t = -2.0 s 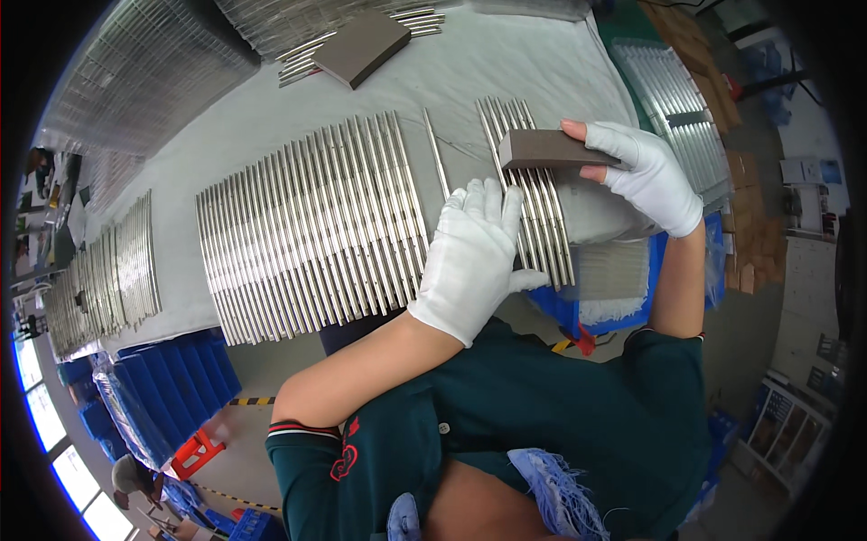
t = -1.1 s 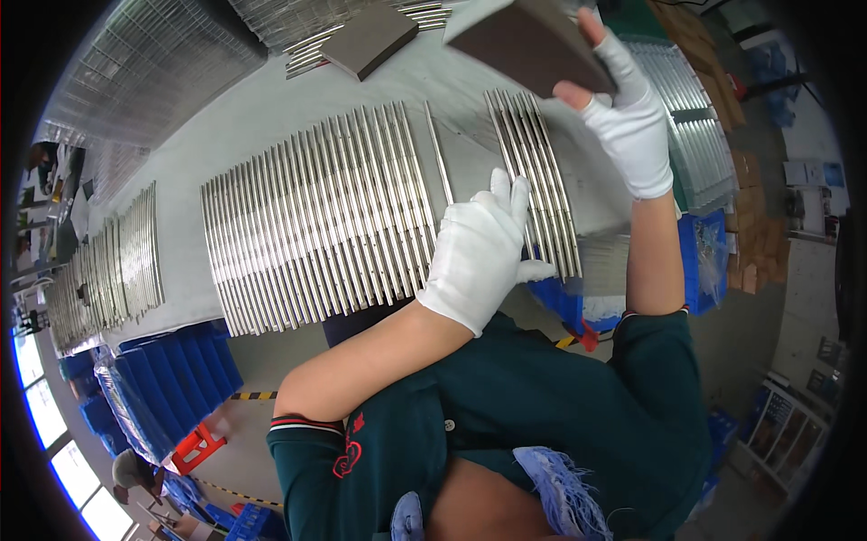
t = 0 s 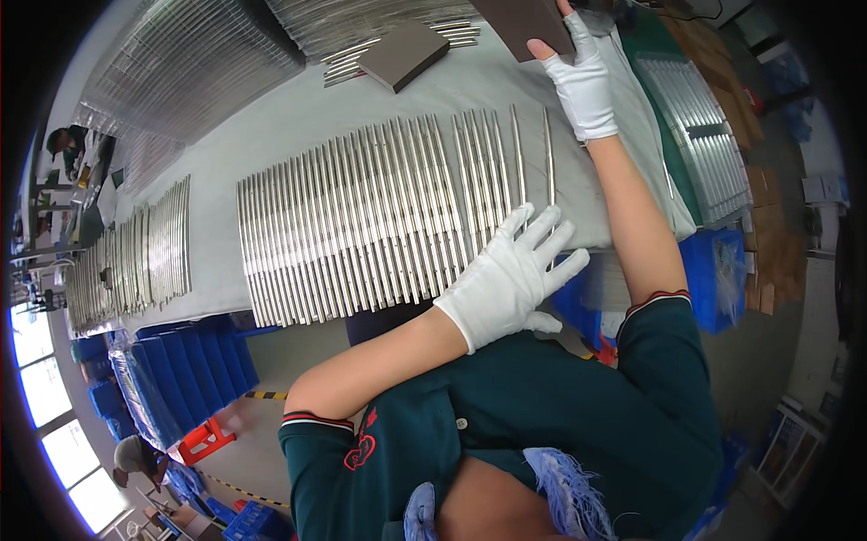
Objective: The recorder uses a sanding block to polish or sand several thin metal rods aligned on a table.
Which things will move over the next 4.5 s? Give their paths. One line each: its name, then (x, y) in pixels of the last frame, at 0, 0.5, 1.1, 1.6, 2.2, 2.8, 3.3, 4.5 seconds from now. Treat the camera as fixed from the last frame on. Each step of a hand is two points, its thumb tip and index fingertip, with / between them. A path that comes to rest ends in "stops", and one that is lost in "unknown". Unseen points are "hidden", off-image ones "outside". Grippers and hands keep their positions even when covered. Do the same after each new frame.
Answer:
brown sanding block: (526, 23) (484, 45) (408, 81) (435, 35) (515, 157) (507, 50) (430, 84) (545, 146)
row of thin metal rods: (355, 220) (380, 218) stops
left hand: (553, 327)/(581, 251) (532, 304)/(534, 225) (541, 287)/(539, 238) (533, 278)/(538, 229) (545, 293)/(546, 241) (543, 289)/(546, 240) (529, 274)/(529, 224) (540, 288)/(533, 251)
right hand: (525, 43)/(555, 4) (501, 62)/(506, 19) (428, 89)/(410, 51) (455, 54)/(449, 12) (554, 178)/(527, 126) (535, 86)/(531, 20) (448, 99)/(439, 52) (569, 164)/(536, 116)

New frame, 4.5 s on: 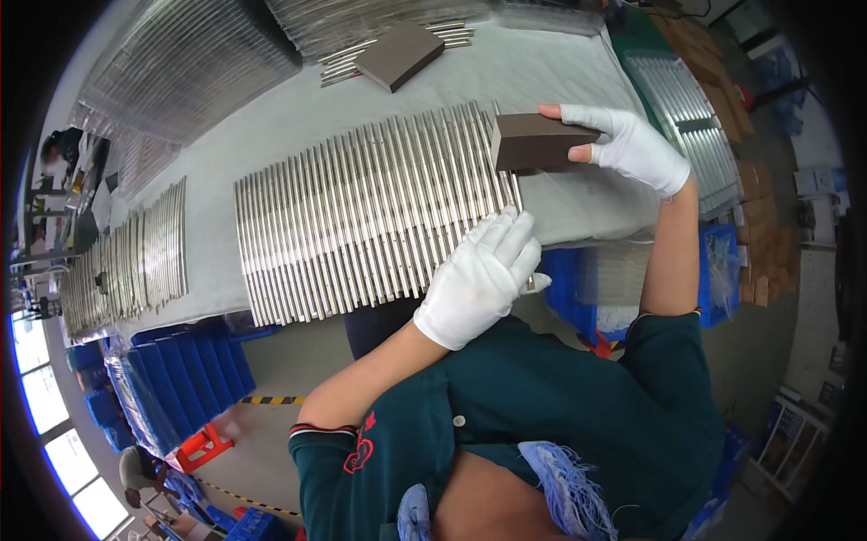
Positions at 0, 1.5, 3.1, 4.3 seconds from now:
brown sanding block: (539, 142) (468, 69) (448, 31) (489, 20)
left hand: (537, 281)/(530, 245) (532, 269)/(538, 239) (513, 290)/(505, 216) (527, 316)/(542, 239)
right hand: (563, 159)/(530, 114) (499, 93)/(482, 29) (478, 35)/(464, 11) (524, 26)/(495, 12)

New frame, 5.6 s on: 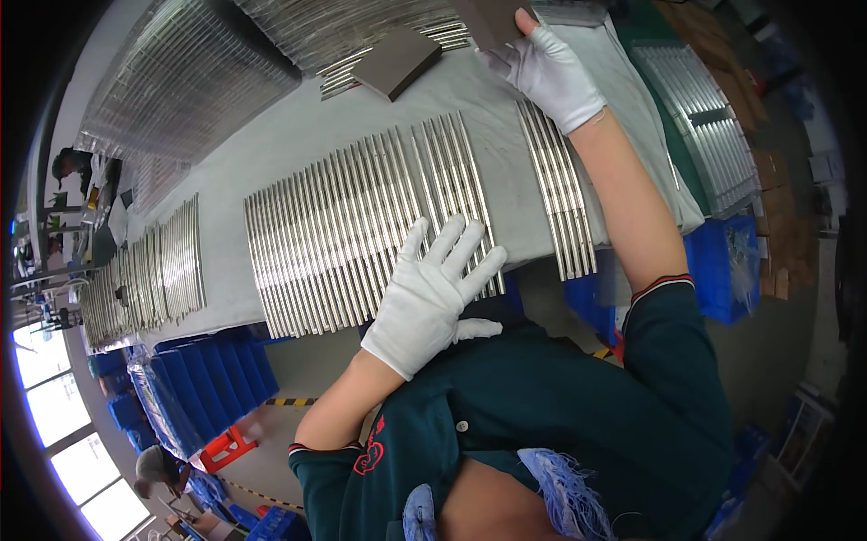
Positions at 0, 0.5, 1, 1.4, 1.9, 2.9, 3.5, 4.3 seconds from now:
row of thin metal rods: (373, 230) (361, 236) (345, 238) (353, 237) (341, 239) (325, 248) (323, 249) (411, 220)
left hand: (495, 329)/(496, 253) (538, 330)/(548, 250) (457, 320)/(431, 235) (503, 322)/(507, 243) (455, 331)/(441, 251) (449, 327)/(421, 246) (438, 334)/(407, 255) (466, 312)/(442, 234)
right hand: (517, 17)/(492, 12) (529, 23)/(502, 13) (537, 23)/(510, 17) (534, 26)/(509, 22) (534, 24)/(509, 19) (533, 30)/(507, 23) (532, 29)/(505, 22) (523, 28)/(493, 20)

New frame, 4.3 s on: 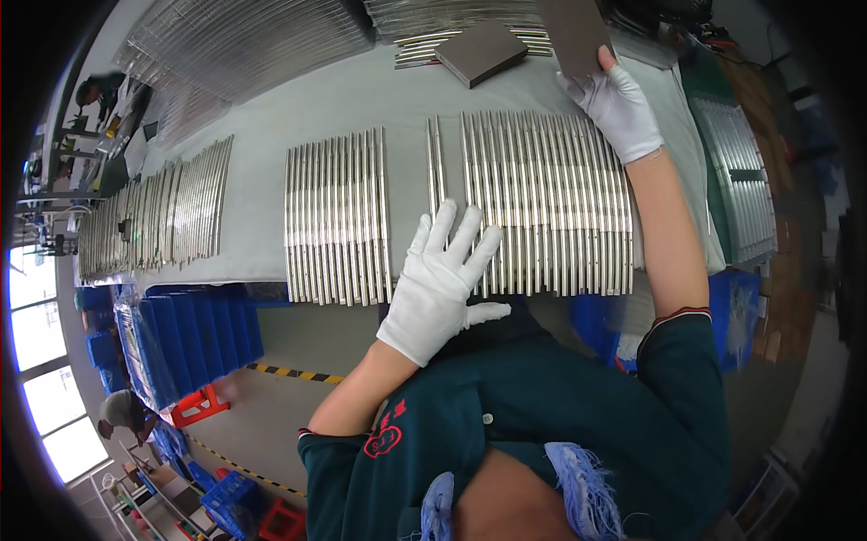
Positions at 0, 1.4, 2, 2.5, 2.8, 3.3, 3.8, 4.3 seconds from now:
brown sanding block: (578, 35) (572, 36) (568, 35) (520, 153) (507, 156) (576, 63) (569, 41) (577, 36)
row of thin metal rods: (467, 207) (461, 206) (458, 209) (450, 210) (450, 210) (450, 210) (455, 207) (494, 206)
thin metal rod: hidden (478, 201) (479, 203) (490, 210) (495, 209) (493, 209) (488, 211) hidden
left hand: (497, 309)/(494, 227) (474, 298)/(479, 244) (487, 277)/(496, 232) (499, 296)/(505, 263) (510, 295)/(506, 265) (507, 291)/(507, 262) (469, 235)/(427, 188) (522, 254)/(475, 200)
right hand: (606, 54)/(578, 38) (606, 56)/(578, 42) (599, 56)/(572, 38) (552, 168)/(522, 114) (549, 168)/(509, 127) (601, 94)/(602, 34) (576, 65)/(599, 28) (587, 64)/(612, 30)

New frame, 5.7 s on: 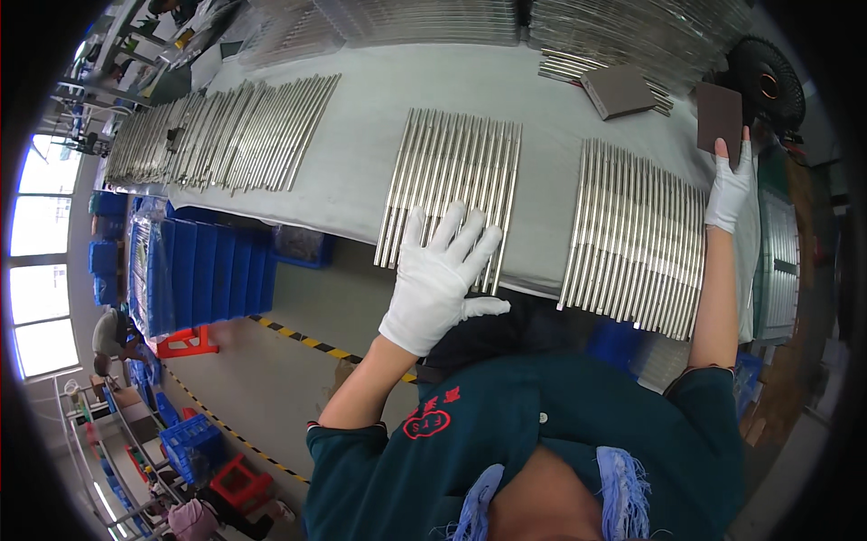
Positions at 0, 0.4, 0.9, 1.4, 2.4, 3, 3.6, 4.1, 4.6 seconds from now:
brown sanding block: (719, 119) (719, 121) (714, 119) (717, 122) (518, 170) (534, 154) (491, 179) (565, 184) (512, 205)
row of thin metal rods: (451, 199) (454, 197) (436, 195) (437, 193) (429, 190) stops
thin metal rod: hidden hidden hidden (477, 201) (481, 213) (489, 208) (490, 214) (488, 210) (488, 165)
left hand: (500, 309)/(492, 228) (525, 328)/(533, 250) (522, 323)/(516, 238) (514, 318)/(535, 260) (484, 304)/(486, 277) (498, 304)/(494, 277) (500, 305)/(497, 278) (500, 303)/(495, 274) (507, 301)/(502, 272)
right hand: (719, 136)/(742, 125) (718, 138)/(742, 126) (717, 136)/(739, 125) (719, 136)/(739, 125) (548, 197)/(519, 135) (560, 176)/(532, 119) (537, 207)/(502, 148) (601, 208)/(571, 147) (555, 234)/(517, 175)

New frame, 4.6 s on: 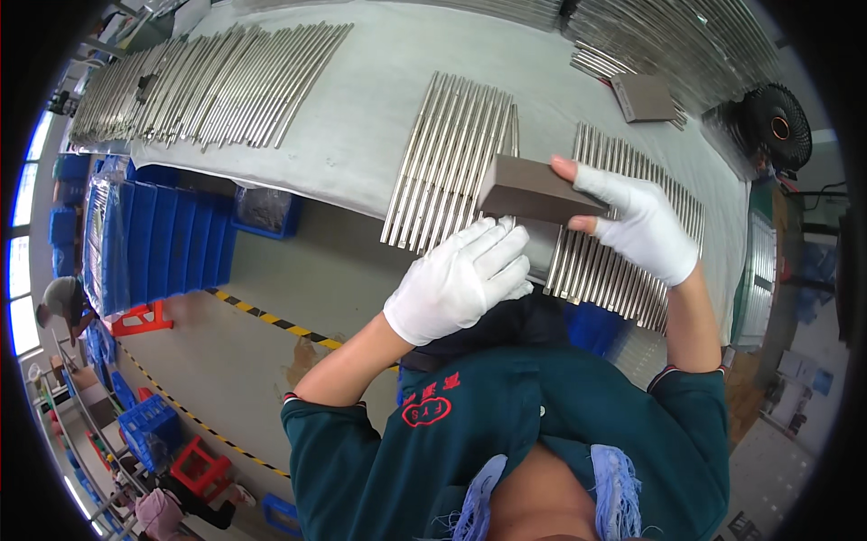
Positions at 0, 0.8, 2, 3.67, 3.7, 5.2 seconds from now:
brown sanding block: (538, 192) (744, 161) (726, 158) (719, 149) (717, 148) (728, 149)
row of thin metal rods: (447, 164) (453, 163) (455, 169) (591, 217) (593, 218) (608, 225)
thin metal rod: (515, 146) (496, 180) (498, 183) hidden hidden hidden
left hand: (516, 291)/(518, 261) (478, 276)/(491, 245) (474, 297)/(486, 215) (510, 256)/(480, 165) (512, 257)/(482, 166) (569, 312)/(593, 231)
right hand: (575, 228)/(550, 162) (738, 177)/(761, 170) (720, 174)/(747, 168) (710, 169)/(743, 160) (708, 168)/(741, 158) (714, 168)/(749, 163)

